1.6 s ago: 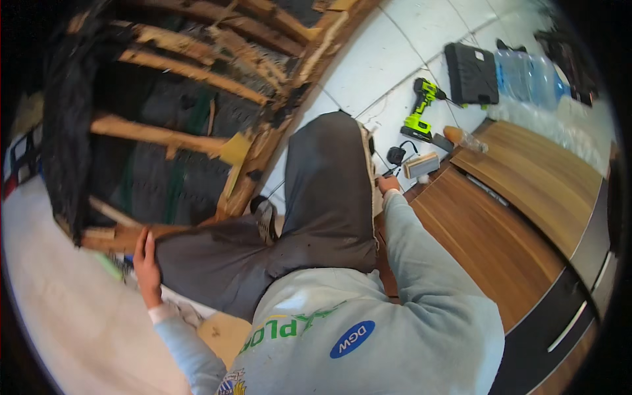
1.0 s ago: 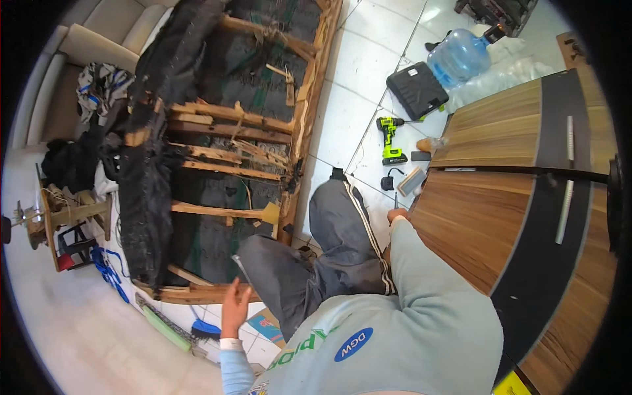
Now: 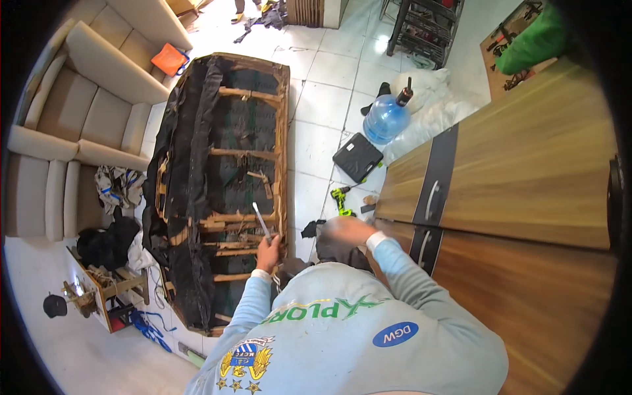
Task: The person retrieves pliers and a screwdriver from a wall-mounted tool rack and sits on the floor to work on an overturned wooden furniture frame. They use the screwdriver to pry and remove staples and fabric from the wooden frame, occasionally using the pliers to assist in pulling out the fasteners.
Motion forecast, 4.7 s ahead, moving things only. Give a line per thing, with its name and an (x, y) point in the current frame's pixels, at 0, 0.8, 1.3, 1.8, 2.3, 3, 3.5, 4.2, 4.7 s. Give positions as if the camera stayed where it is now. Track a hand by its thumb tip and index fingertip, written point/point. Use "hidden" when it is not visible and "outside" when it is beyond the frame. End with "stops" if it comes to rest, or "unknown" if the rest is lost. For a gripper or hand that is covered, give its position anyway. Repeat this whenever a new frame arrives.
long screwdriver with black handle: (263, 224) (254, 84) (301, 44) (335, 22) (337, 37) (359, 23) (389, 22) (378, 30) (366, 21)
black pliers with green bands: hidden (542, 28) (542, 28) (542, 28) (551, 31) hidden hidden (561, 38) (561, 38)
left hand: (278, 236)/(280, 236) (258, 94)/(257, 99) (308, 74)/(307, 76) (332, 24)/(327, 26) (330, 44)/(332, 45) (357, 27)/(353, 28) (388, 22)/(380, 24) (376, 32)/(368, 32) (364, 24)/(357, 25)
right hand: (329, 234)/(332, 222) (310, 6)/(312, 7) (420, 132)/(421, 137) (554, 63)/(557, 71) (562, 60)/(566, 69) (571, 54)/(575, 65) (569, 53)/(574, 63) unknown

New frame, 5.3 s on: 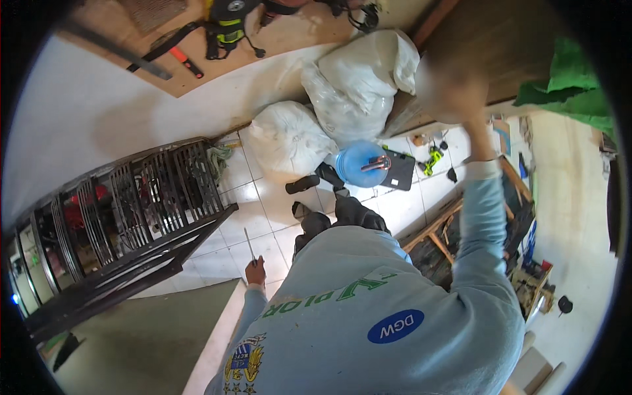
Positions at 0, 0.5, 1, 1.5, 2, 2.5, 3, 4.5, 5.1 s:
long screwdriver with black handle: (251, 249) (235, 239) (260, 248) (283, 247) (258, 232) (250, 241) (242, 230) (386, 166) (487, 157)
black pliers with green bands: hidden hidden hidden hidden hidden hidden hidden (426, 277) (464, 246)
knife with steel blade: hidden (413, 168) (400, 174) hidden hidden hidden hidden hidden hidden
left hand: (260, 256)/(262, 262) (245, 245)/(247, 253) (269, 258)/(264, 267) (293, 256)/(290, 264) (269, 236)/(274, 240) (260, 243)/(265, 248) (251, 228)/(255, 233) (384, 174)/(377, 176) (487, 163)/(479, 159)
right hand: (438, 75)/(446, 75) (426, 170)/(423, 174) (403, 167)/(400, 166) (383, 105)/(379, 102) unknown

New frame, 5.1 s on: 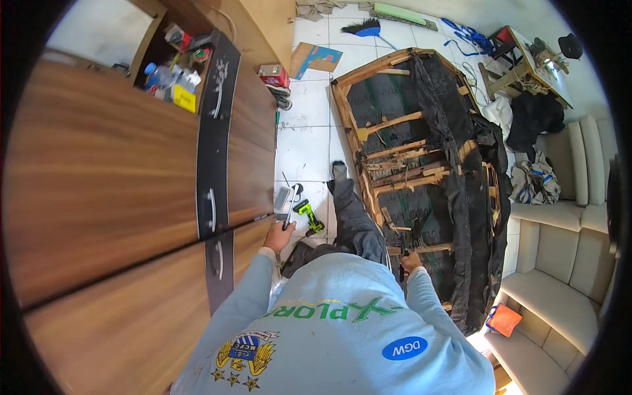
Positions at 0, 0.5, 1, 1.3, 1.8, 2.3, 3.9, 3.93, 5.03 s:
long screwdriver with black handle: (290, 209) (283, 133) (289, 91) (320, 92) (373, 109) (366, 126) (416, 114) (415, 114) (411, 117)
black pliers with green bands: (405, 249) (389, 160) (349, 182) (325, 217) hidden hidden hidden hidden (353, 164)
left hand: (294, 222)/(289, 229) (290, 143)/(278, 152) (270, 83)/(264, 87) (309, 92)/(303, 89) (365, 116)/(362, 115) (354, 129)/(355, 130) (414, 118)/(411, 113) stops
right hand: (400, 256)/(402, 259) (380, 165)/(386, 170) (340, 176)/(340, 184) (320, 211)/(317, 216) (305, 206)/(304, 204) (316, 208)/(315, 209) (306, 200)/(306, 197) (310, 203)/(311, 200) (352, 163)/(352, 163)

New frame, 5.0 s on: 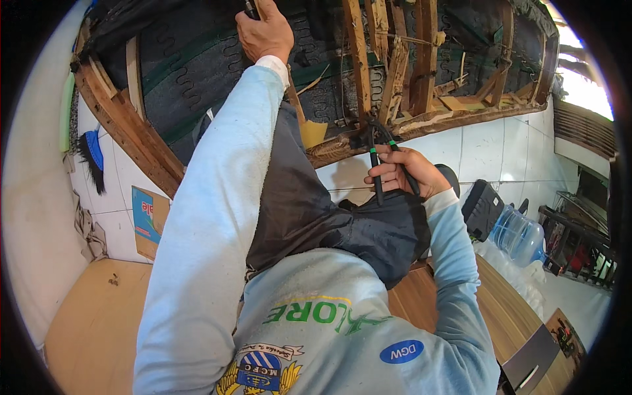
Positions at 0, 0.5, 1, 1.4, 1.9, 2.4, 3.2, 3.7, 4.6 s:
long screwdriver with black handle: (249, 8) (246, 1) outside outside outside outside (247, 1) outside (249, 4)
black pliers with green bands: (382, 149) (383, 145) (372, 154) (383, 137) (376, 154) (368, 149) (381, 130) (367, 159) (346, 126)
right hand: (386, 154)/(374, 150) (379, 149)/(372, 155) (366, 160)/(368, 156) (381, 136)/(372, 146) (369, 160)/(371, 160) (369, 155)/(358, 152) (385, 124)/(380, 133) (365, 167)/(363, 154) (338, 124)/(338, 122)

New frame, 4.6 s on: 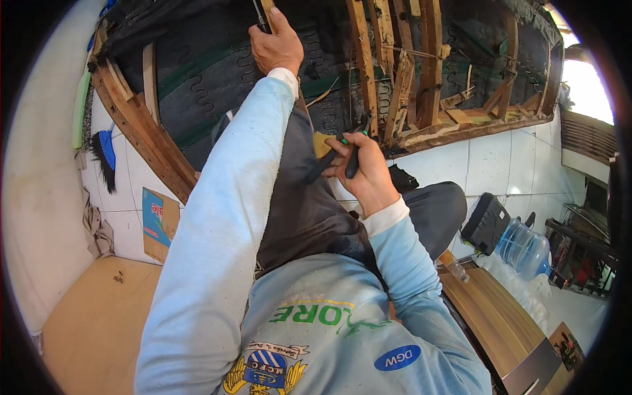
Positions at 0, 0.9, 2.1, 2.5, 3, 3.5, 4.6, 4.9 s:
black pliers with green bands: (353, 137) (385, 155) (376, 101) (371, 91) (382, 94) (360, 148) (365, 109) (360, 112)
right hand: (345, 135)/(346, 133) (390, 161)/(384, 143) (392, 105)/(371, 97) (386, 92)/(365, 85) (392, 94)/(375, 90) (361, 154)/(355, 137) (362, 117)/(356, 103) (358, 122)/(358, 108)

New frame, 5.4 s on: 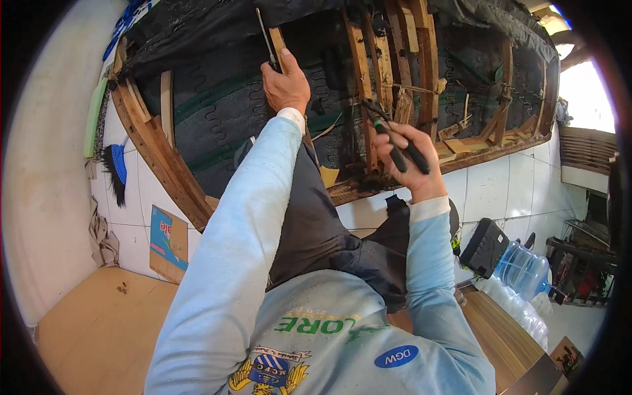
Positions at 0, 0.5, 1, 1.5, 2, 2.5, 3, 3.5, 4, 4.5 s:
black pliers with green bands: (383, 124) (368, 147) (395, 125) (395, 126) (380, 163) (391, 125) (390, 127) (395, 114) (384, 138) (381, 140)
right hand: (392, 125)/(382, 123) (364, 156)/(367, 142) (410, 116)/(392, 121) (403, 139)/(400, 129) (382, 173)/(377, 159) (407, 123)/(388, 122) (405, 124)/(387, 126) (403, 106)/(390, 113) (386, 141)/(383, 137) (391, 146)/(376, 135)

